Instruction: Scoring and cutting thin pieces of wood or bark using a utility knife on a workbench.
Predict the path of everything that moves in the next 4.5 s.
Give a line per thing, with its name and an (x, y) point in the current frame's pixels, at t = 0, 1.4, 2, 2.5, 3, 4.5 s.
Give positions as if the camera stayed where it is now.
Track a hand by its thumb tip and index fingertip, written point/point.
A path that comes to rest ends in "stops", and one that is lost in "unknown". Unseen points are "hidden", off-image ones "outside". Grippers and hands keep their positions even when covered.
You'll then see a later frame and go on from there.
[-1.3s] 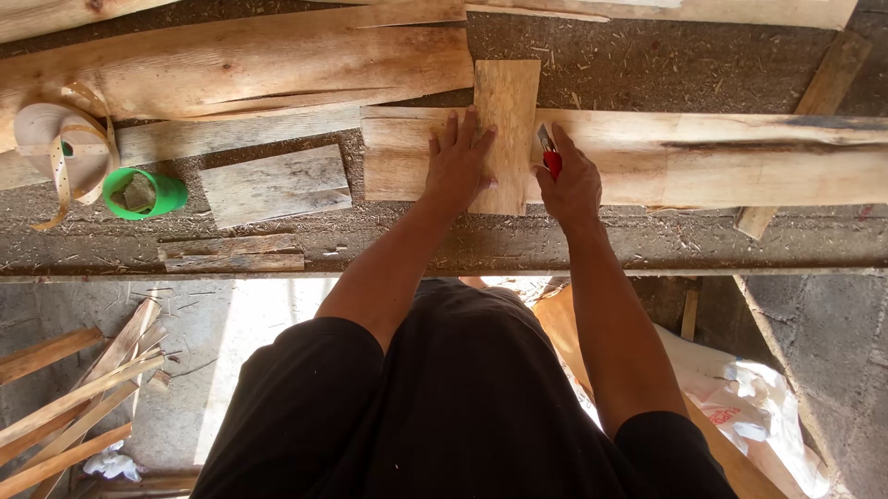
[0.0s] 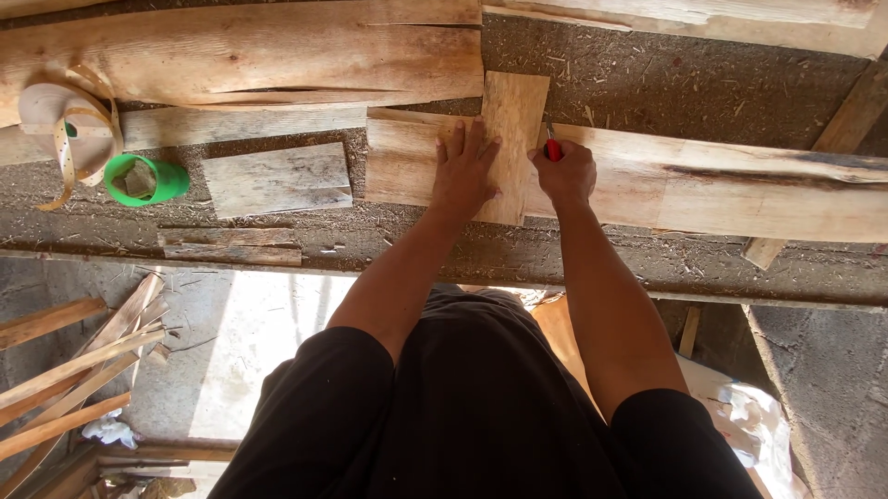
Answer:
red utility knife: (552, 147) (552, 146) (552, 146) (555, 147) (558, 147) (576, 168)
left hand: (498, 196)/(498, 137) (519, 214)/(524, 131) (519, 213)/(526, 130) (521, 212)/(526, 132) (525, 214)/(524, 132) (521, 202)/(527, 130)
right hand: (529, 153)/(543, 161) (527, 154)/(544, 166) (530, 153)/(537, 159) (531, 152)/(539, 159) (533, 152)/(541, 160) (554, 147)/(558, 149)

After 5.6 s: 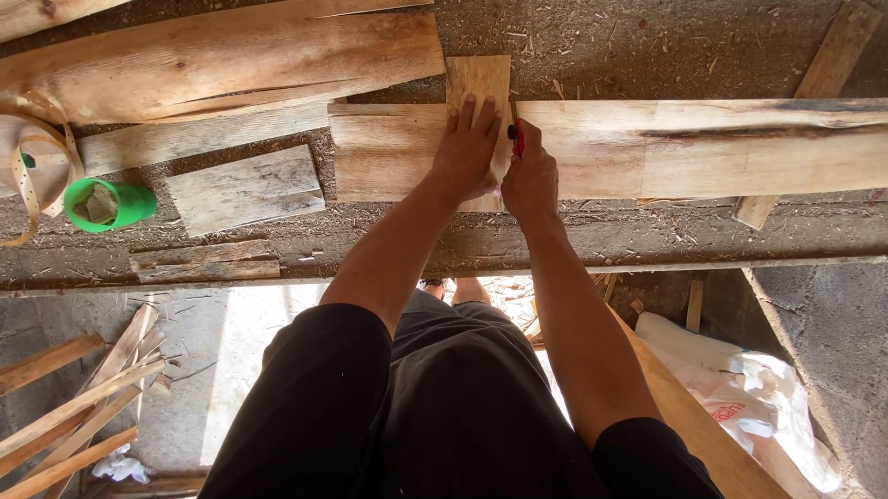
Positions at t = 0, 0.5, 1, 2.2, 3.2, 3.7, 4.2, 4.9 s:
red utility knife: (518, 140) (514, 135) (516, 149) (513, 210) (524, 153) (512, 131) (513, 141) (510, 210)
left hand: (493, 193)/(497, 112) (488, 174)/(499, 111) (493, 179)/(502, 111) (500, 187)/(501, 104) (494, 202)/(499, 109) stops
right hand: (517, 156)/(524, 120) (516, 150)/(520, 116) (518, 164)/(519, 133) (515, 220)/(513, 196) (526, 169)/(529, 135) (517, 145)/(519, 114) (518, 155)/(514, 136) (517, 223)/(511, 199)

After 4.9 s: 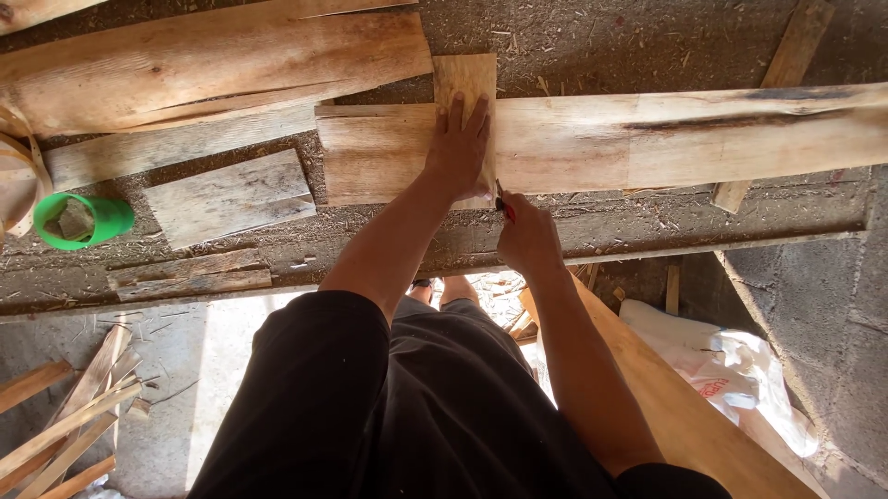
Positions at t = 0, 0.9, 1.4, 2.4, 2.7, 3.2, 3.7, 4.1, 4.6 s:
red utility knife: (504, 207) (512, 138) (502, 134) (502, 129) (504, 139) (506, 190) (505, 234) (525, 183) (508, 136)
right hand: (511, 220)/(504, 195) (513, 154)/(516, 120) (508, 146)/(507, 117) (506, 142)/(501, 125) (515, 162)/(505, 136) (515, 206)/(505, 183) (512, 249)/(505, 222) (523, 191)/(526, 167) (510, 151)/(514, 117)

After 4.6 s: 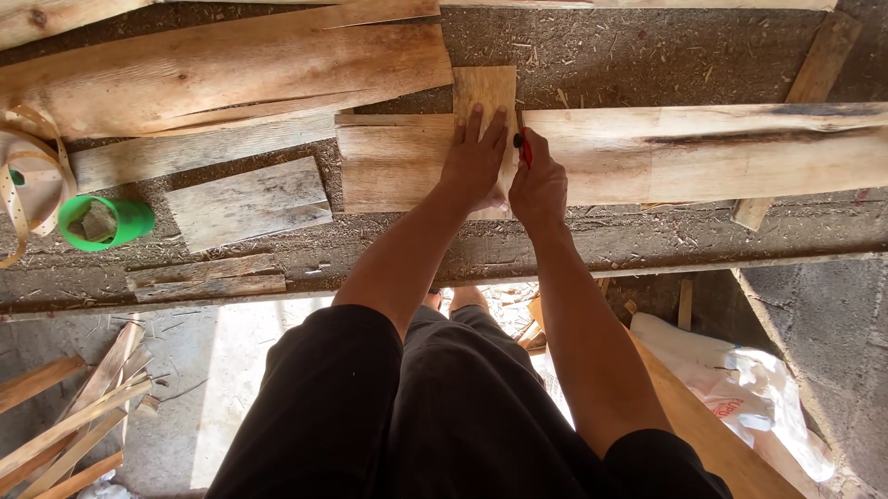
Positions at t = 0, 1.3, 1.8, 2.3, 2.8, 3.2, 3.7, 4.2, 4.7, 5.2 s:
red utility knife: (523, 146) (522, 211) (525, 239) (529, 168) (521, 179) (524, 208) (527, 246) (527, 146) stops
right hand: (525, 160)/(529, 127) (529, 226)/(522, 200) (534, 254)/(525, 226) (530, 183)/(531, 153) (522, 192)/(520, 168) (529, 225)/(524, 196) (534, 261)/(528, 236) (527, 158)/(532, 131) (529, 162)/(531, 131) (527, 146)/(525, 128)

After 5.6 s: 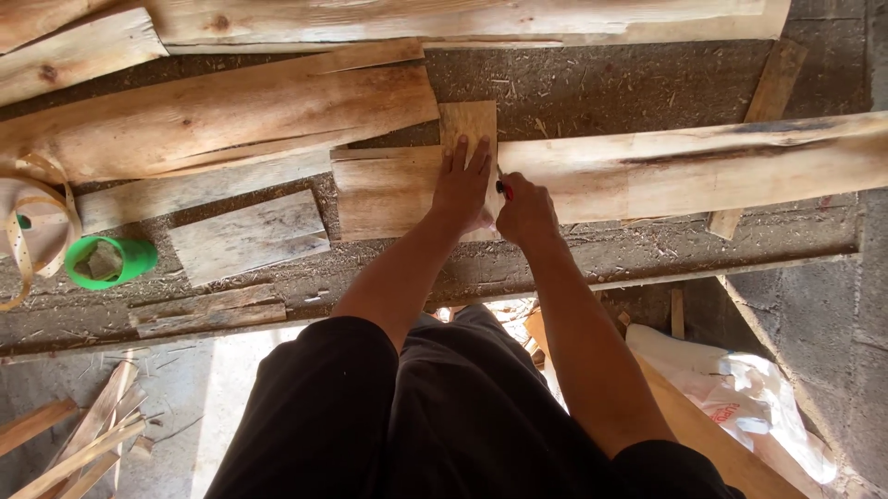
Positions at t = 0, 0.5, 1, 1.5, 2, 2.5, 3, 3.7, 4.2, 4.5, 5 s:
red utility knife: (504, 189) (504, 220) (528, 251) (679, 228) (721, 176) (741, 23) (711, 5) (587, 124) (513, 169) (509, 172) (531, 181)
small rectangular wooden template: (469, 171) (467, 165) (468, 164) (468, 165) (468, 162) (469, 157) (470, 157) (470, 154) (472, 156) (474, 155) (491, 165)
long veneer strip with dark streak: (619, 176) (619, 176) (619, 176) (710, 185) (738, 125) outside outside (703, 7) stops
short rectangular veneer piece: hidden hidden (415, 182) (415, 182) (415, 182) (415, 182) (415, 182) (415, 182) (415, 182) (415, 181) (431, 192)
left hand: (487, 225)/(487, 147) (490, 227)/(488, 145) (491, 225)/(489, 143) (490, 225)/(488, 144) (491, 221)/(487, 140) (490, 221)/(488, 136) (487, 220)/(487, 136) (490, 214)/(488, 136) (423, 207)/(392, 183) (392, 223)/(352, 206) (379, 224)/(349, 216)
right hand: (511, 203)/(502, 184) (515, 238)/(508, 209) (522, 261)/(535, 234) (655, 223)/(669, 223) (689, 170)/(710, 163) (703, 9)/(722, 11) (676, 0)/outside (564, 139)/(565, 134) (502, 186)/(512, 183) (491, 190)/(506, 182) (511, 199)/(522, 193)

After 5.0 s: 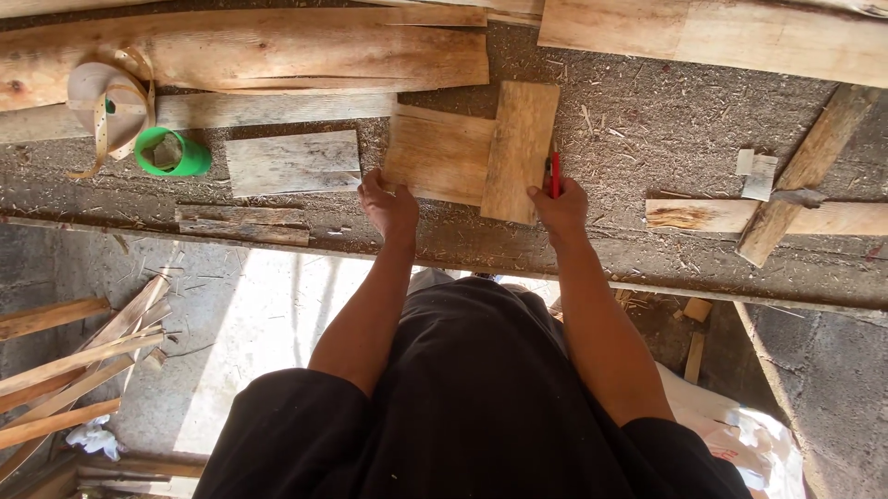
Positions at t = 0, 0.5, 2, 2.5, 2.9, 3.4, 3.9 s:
red utility knife: (554, 173) (589, 234) (579, 198) (572, 193) stops
small rectangular wooden template: (519, 152) (560, 194) (547, 164) (542, 164) (543, 155) stops
short rectangular veneer piece: (455, 158) (496, 184) (596, 146) (590, 150) stops
left hand: (403, 184)/(378, 171) (472, 217)/(464, 205) (509, 158)/(510, 165) (511, 167)/(512, 158) (512, 167)/(515, 158) (514, 172)/(511, 142) (511, 167)/(502, 133)
right hand: (531, 187)/(544, 185) (566, 239)/(573, 237) (563, 217)/(569, 209) (555, 210)/(562, 206) stops

